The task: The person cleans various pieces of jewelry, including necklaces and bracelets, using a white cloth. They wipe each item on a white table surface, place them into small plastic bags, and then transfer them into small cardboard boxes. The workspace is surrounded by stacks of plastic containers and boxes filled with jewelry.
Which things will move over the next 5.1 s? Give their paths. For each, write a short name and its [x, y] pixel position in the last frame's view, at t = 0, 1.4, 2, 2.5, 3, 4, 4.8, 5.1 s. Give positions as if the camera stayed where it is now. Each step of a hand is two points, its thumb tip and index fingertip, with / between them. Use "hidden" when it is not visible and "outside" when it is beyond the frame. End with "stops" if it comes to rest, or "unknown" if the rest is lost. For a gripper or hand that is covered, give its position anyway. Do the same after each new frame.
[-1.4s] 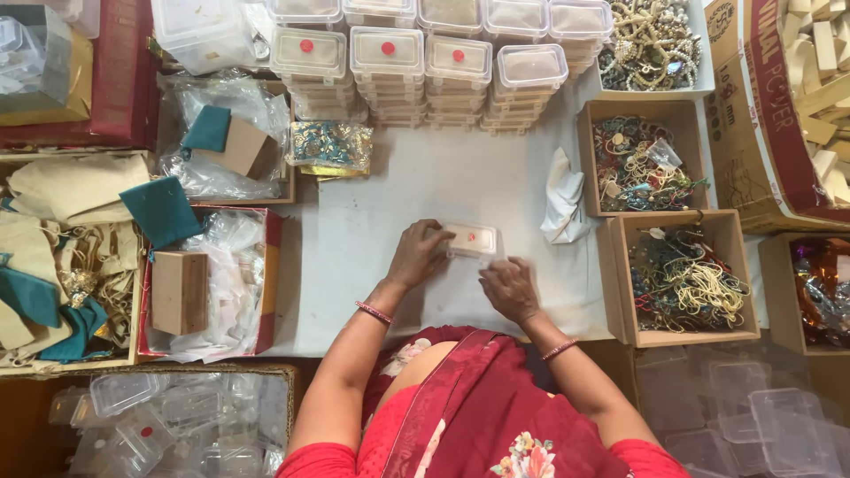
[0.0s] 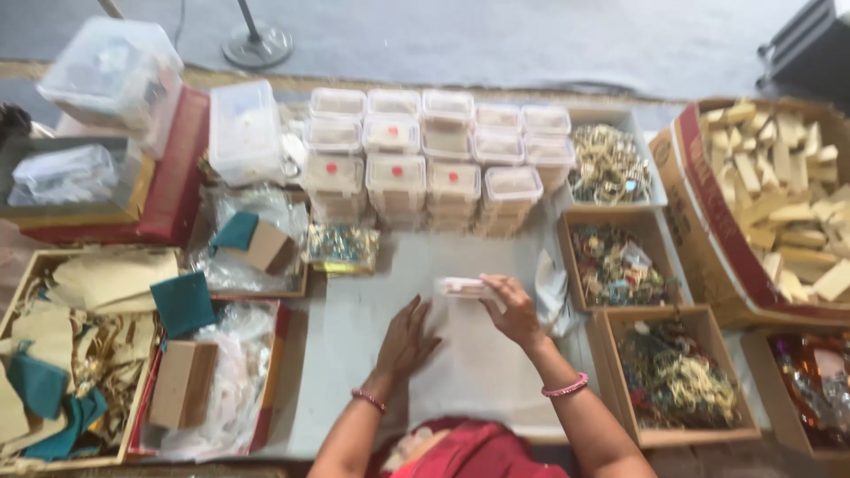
clear plastic container with red sticker: [467, 288] [442, 138] [439, 126] stops
left hand: [440, 342]/[428, 305] [429, 335]/[424, 320] [438, 317]/[433, 306] [425, 314]/[424, 302] [407, 313]/[404, 303] [400, 318]/[400, 307] [412, 328]/[409, 315] [406, 322]/[402, 311]
right hand: [481, 298]/[481, 276] [457, 154]/[451, 144] [476, 297]/[479, 288] [670, 339]/[655, 327] [663, 317]/[667, 308] [617, 347]/[625, 347] [703, 324]/[704, 305] [748, 325]/[735, 301]

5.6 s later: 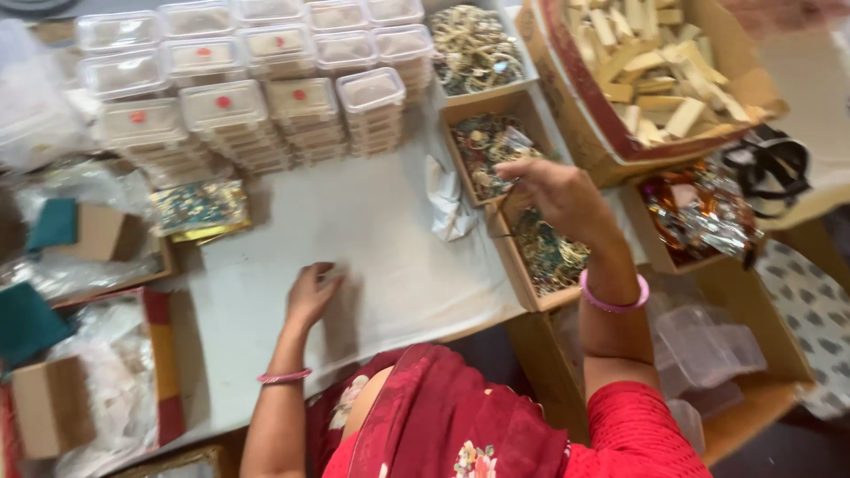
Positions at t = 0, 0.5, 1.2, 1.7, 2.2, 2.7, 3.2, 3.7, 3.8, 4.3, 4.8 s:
black bead necklace: hidden [350, 245] [354, 234] [353, 240] [352, 247] [357, 245] [354, 251] [333, 259] [361, 247] [403, 241] [342, 240]
white cloth: [448, 200] [435, 187] [324, 239] [316, 243] [381, 209] [404, 207] [382, 220] [370, 240] [403, 226] [424, 233] [398, 217]
left hand: [340, 278]/[329, 265] [298, 270]/[293, 264] [321, 288]/[316, 275] [321, 290]/[314, 274] [326, 276]/[324, 265] [330, 282]/[320, 270] [332, 286]/[326, 265] [306, 276]/[298, 266] [303, 275]/[299, 267] [384, 250]/[400, 232] [308, 264]/[303, 264]
right hand: [528, 176]/[505, 165] [421, 212]/[423, 177] [338, 268]/[315, 256] [340, 269]/[313, 259] [399, 241]/[377, 222] [415, 233]/[397, 217] [403, 243]/[377, 228] [385, 259]/[362, 249] [415, 248]/[394, 234] [428, 254]/[415, 244] [402, 239]/[387, 225]

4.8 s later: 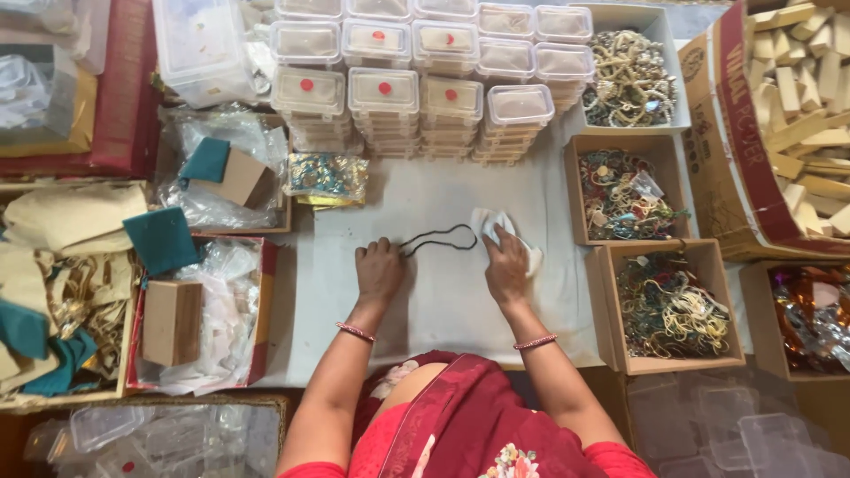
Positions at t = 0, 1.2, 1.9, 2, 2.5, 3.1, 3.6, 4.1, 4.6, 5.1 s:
black bead necklace: [440, 239] [449, 248] [460, 247] [457, 246] [459, 245] [451, 249] [460, 248] [460, 245] [449, 249] [447, 249]
white cloth: [501, 232] [494, 230] [516, 226] [506, 220] [518, 227] [500, 231] [447, 234] [432, 238] [497, 225] [496, 239]
right hand: [496, 254]/[485, 236] [494, 253]/[481, 232] [508, 248]/[498, 225] [503, 243]/[498, 221] [515, 250]/[502, 227] [499, 252]/[491, 236] [458, 264]/[444, 245] [438, 269]/[420, 247] [498, 247]/[488, 232] [503, 264]/[491, 248]

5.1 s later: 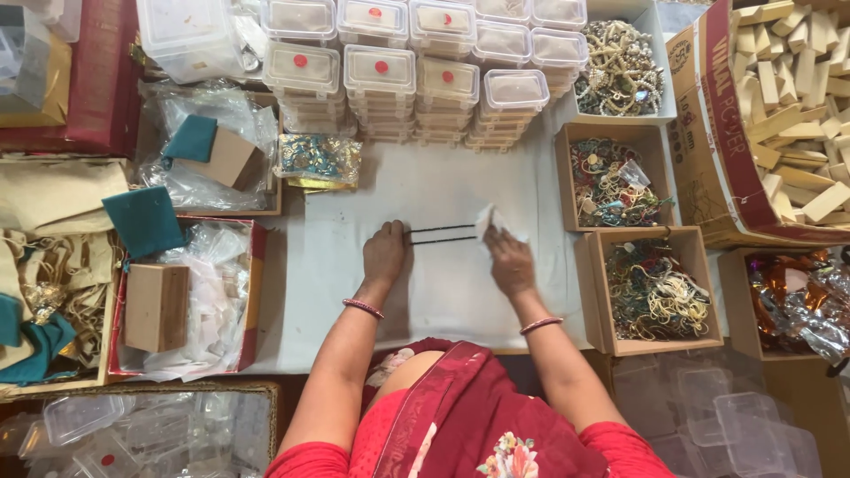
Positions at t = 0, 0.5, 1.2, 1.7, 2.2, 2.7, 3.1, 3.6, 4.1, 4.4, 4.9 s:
black bead necklace: [444, 234] [456, 231] [458, 231] [464, 231] [449, 234] [442, 237] [461, 235] [454, 234] [445, 239] [435, 244] [440, 245]
white cloth: [493, 224] [439, 221] [443, 217] [433, 213] [507, 212] [486, 215] [415, 221] [532, 218] [535, 225] stops
left hand: [407, 233]/[399, 233] [406, 234]/[398, 234] [408, 236]/[400, 235] [411, 237]/[401, 234] [409, 237]/[402, 234] [408, 240]/[401, 235] [410, 240]/[399, 236] [410, 237]/[402, 234] [432, 223]/[435, 225] [428, 215]/[440, 217] [432, 216]/[444, 229]
right hand: [499, 250]/[487, 234] [448, 254]/[431, 233] [449, 251]/[436, 229] [436, 243]/[422, 226] [505, 229]/[496, 213] [496, 244]/[483, 223] [436, 256]/[415, 233] [536, 239]/[525, 216] [457, 231]/[460, 222] [441, 249]/[449, 242] [448, 240]/[457, 233]

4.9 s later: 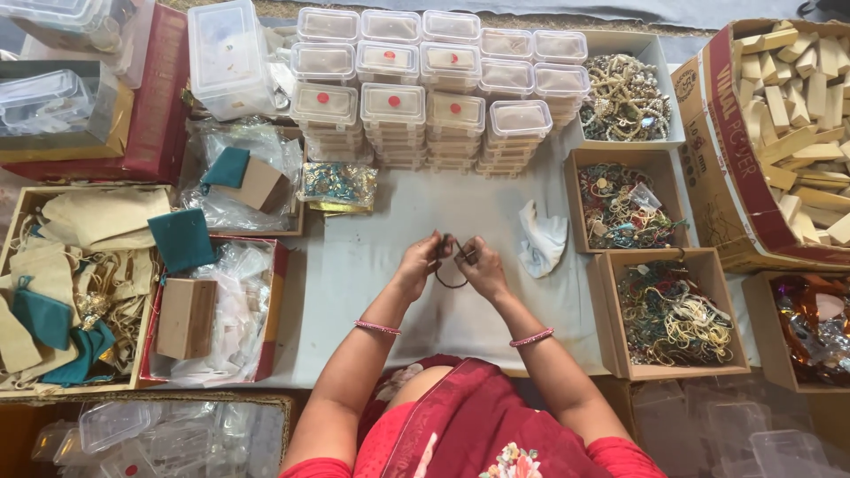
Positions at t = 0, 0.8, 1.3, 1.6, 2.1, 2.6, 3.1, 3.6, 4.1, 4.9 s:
left hand: [441, 234]/[453, 247] [441, 245]/[450, 233] [446, 262]/[446, 262] [441, 250]/[442, 250] [443, 247]/[445, 251] [440, 252]/[444, 255] [441, 257]/[449, 262] [444, 257]/[442, 247] [445, 258]/[445, 251] [408, 265]/[402, 259]
right hand: [456, 257]/[465, 251] [447, 265]/[452, 260] [463, 251]/[468, 247] [453, 259]/[457, 258] [460, 258]/[459, 248] [450, 267]/[448, 260] [451, 264]/[443, 245] [455, 257]/[446, 248] [455, 259]/[450, 247] [457, 270]/[452, 261]

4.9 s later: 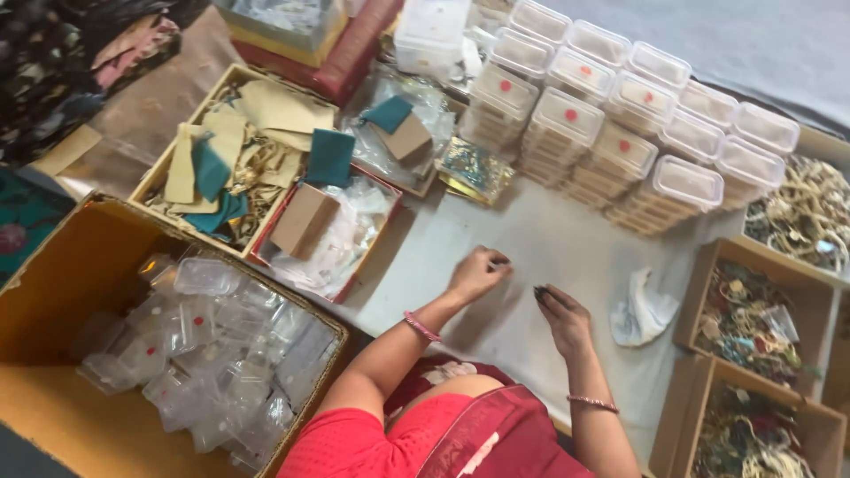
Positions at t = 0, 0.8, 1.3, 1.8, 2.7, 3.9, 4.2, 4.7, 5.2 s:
black bead necklace: [541, 292] [547, 306] [522, 287] [529, 295] [530, 301] [537, 283] [542, 286] [533, 279] [542, 273]
small clear plastic bag: hidden hidden [511, 248] [535, 279] [530, 295] [530, 281] [534, 288] [533, 280] [545, 271]
left hand: [511, 270]/[505, 261] [368, 195]/[370, 184] [510, 255]/[502, 250] [532, 282]/[533, 279] [519, 325]/[544, 279] [534, 298]/[543, 272] [536, 301]/[542, 281] [540, 289]/[549, 253] [553, 309]/[537, 235]
right hand: [550, 297]/[546, 286] [557, 311]/[554, 299] [535, 288]/[528, 281] [539, 288]/[532, 288] [532, 293]/[526, 294] [540, 289]/[539, 282] [536, 288]/[549, 276] [555, 280]/[566, 267] [555, 279]/[557, 271]

